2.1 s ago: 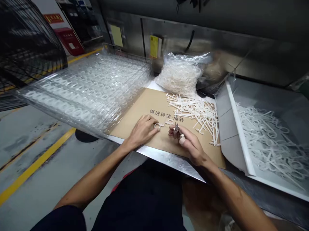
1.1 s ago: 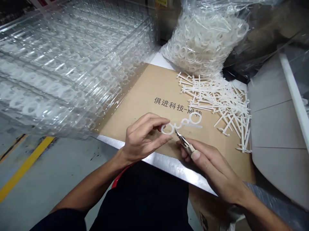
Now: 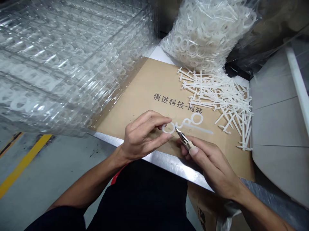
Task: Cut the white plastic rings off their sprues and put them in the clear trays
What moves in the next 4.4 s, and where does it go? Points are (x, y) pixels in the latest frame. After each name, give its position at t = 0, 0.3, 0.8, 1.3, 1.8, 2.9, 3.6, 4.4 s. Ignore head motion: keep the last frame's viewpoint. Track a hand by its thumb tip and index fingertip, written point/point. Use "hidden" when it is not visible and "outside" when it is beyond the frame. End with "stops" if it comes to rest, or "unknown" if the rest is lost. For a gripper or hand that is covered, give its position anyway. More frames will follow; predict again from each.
side cutters with cream handles: (184, 139) (185, 140) (185, 140) (184, 139) (184, 135) (204, 124) stops
white plastic ring: (168, 127) (169, 128) (169, 127) (169, 127) (168, 127) (182, 141) stops
white plastic sprue: (191, 126) (191, 127) (192, 127) (192, 127) (204, 122) hidden hidden hidden
left hand: (172, 135)/(173, 121) (173, 135)/(173, 121) (172, 135)/(173, 122) (173, 135)/(174, 122) (172, 134)/(172, 121) (183, 152)/(183, 138) (183, 149)/(184, 138) (183, 149)/(187, 136)
right hand: (188, 145)/(182, 154) (188, 145)/(181, 154) (188, 144)/(182, 154) (188, 144)/(183, 156) (188, 140)/(182, 153) (187, 143)/(186, 132) stops

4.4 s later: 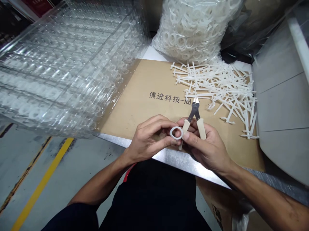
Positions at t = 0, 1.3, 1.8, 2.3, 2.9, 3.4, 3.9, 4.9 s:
side cutters with cream handles: (195, 115) hidden (180, 126) (179, 152) (189, 153) (185, 145) (189, 137) (187, 131)
white plastic ring: hidden hidden hidden hidden (173, 113) (165, 104) (165, 105) (163, 115)
white plastic sprue: hidden hidden hidden hidden (188, 111) (174, 96) (172, 94) (177, 108)
left hand: (179, 142)/(180, 128) (23, 68)/(29, 65) outside/(7, 35) (209, 106)/(196, 105) (180, 109)/(168, 114) (168, 111)/(164, 105) (165, 109)/(165, 107) (167, 119)/(165, 110)

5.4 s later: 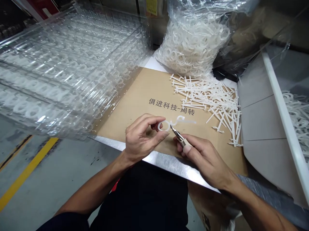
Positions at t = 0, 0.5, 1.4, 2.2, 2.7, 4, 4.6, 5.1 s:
side cutters with cream handles: (180, 137) (180, 138) (181, 138) (181, 138) (181, 135) (195, 123) (194, 124) (192, 125)
white plastic ring: (164, 126) (165, 127) (166, 128) (166, 128) (167, 128) (176, 138) stops
white plastic sprue: (182, 121) (186, 125) (188, 126) (188, 125) (205, 118) stops
left hand: (168, 131)/(166, 120) (169, 132)/(168, 121) (171, 132)/(169, 122) (170, 132)/(170, 122) (172, 133)/(170, 123) (180, 149)/(181, 133) (180, 147)/(180, 133) (179, 144)/(181, 137)
right hand: (182, 145)/(177, 150) (183, 143)/(177, 149) (183, 142)/(177, 149) (183, 142)/(178, 150) (183, 138)/(178, 149) (177, 145)/(180, 134) (180, 141)/(179, 133) (174, 147)/(177, 132)

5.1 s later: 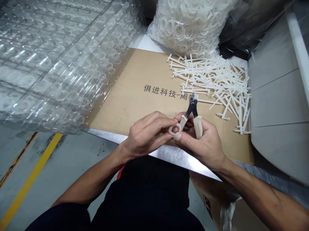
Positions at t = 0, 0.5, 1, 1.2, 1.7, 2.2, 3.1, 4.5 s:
left hand: (177, 133)/(179, 125) (177, 133)/(178, 125) (180, 141)/(176, 126) (178, 139)/(175, 127) (181, 143)/(175, 128) (180, 141)/(179, 125) (178, 139)/(180, 126) (181, 145)/(173, 134)
right hand: (171, 136)/(176, 120) (179, 125)/(178, 118) (178, 128)/(179, 120) (181, 127)/(179, 119) (180, 127)/(178, 119) (179, 128)/(178, 119) (172, 132)/(177, 122) (177, 129)/(177, 117)

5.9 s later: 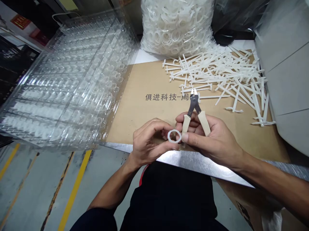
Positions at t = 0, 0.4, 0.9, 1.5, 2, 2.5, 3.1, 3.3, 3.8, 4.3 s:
side cutters with cream handles: (194, 108) (194, 106) (200, 103) (182, 130) (172, 126) (183, 133) (177, 124) (177, 124) (179, 126) (174, 121)
white plastic ring: (174, 136) (174, 134) outside hidden hidden hidden hidden hidden hidden hidden
left hand: (184, 148)/(174, 132) (182, 146)/(174, 131) outside unknown
right hand: (179, 137)/(178, 120) (182, 134)/(180, 120) (204, 113)/(185, 109) (187, 148)/(173, 129) (177, 138)/(174, 117) (179, 138)/(178, 123) (180, 134)/(178, 118) (180, 134)/(178, 117) (180, 133)/(178, 116) (180, 132)/(179, 114)

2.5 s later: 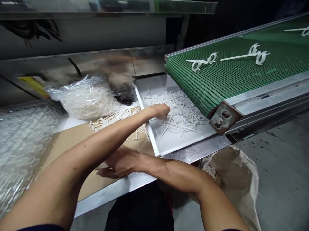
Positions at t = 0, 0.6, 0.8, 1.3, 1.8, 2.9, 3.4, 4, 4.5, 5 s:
side cutters with cream handles: (102, 170) (95, 166) (95, 166) (98, 166) (95, 165) (114, 147) (109, 151) (95, 168) (94, 170) (94, 171)
white sprue with two rings: hidden (160, 109) (160, 108) (163, 115) (142, 90) (81, 170) (85, 171) (82, 159) (84, 161) (86, 161)
left hand: (164, 120)/(165, 118) (161, 101)/(159, 103) (160, 98)/(160, 100) (167, 104)/(166, 106) (142, 85)/(140, 78) (69, 189)/(76, 178) (77, 182)/(77, 177) (78, 174)/(72, 168) (79, 175)/(75, 169) (81, 175)/(75, 170)
right hand: (95, 175)/(100, 164) (97, 172)/(97, 161) (97, 172)/(98, 160) (97, 172)/(98, 159) (101, 170)/(99, 157) (114, 151)/(112, 141) (108, 156)/(107, 145) (92, 171)/(94, 174) (92, 173)/(97, 182) (92, 173)/(98, 182)

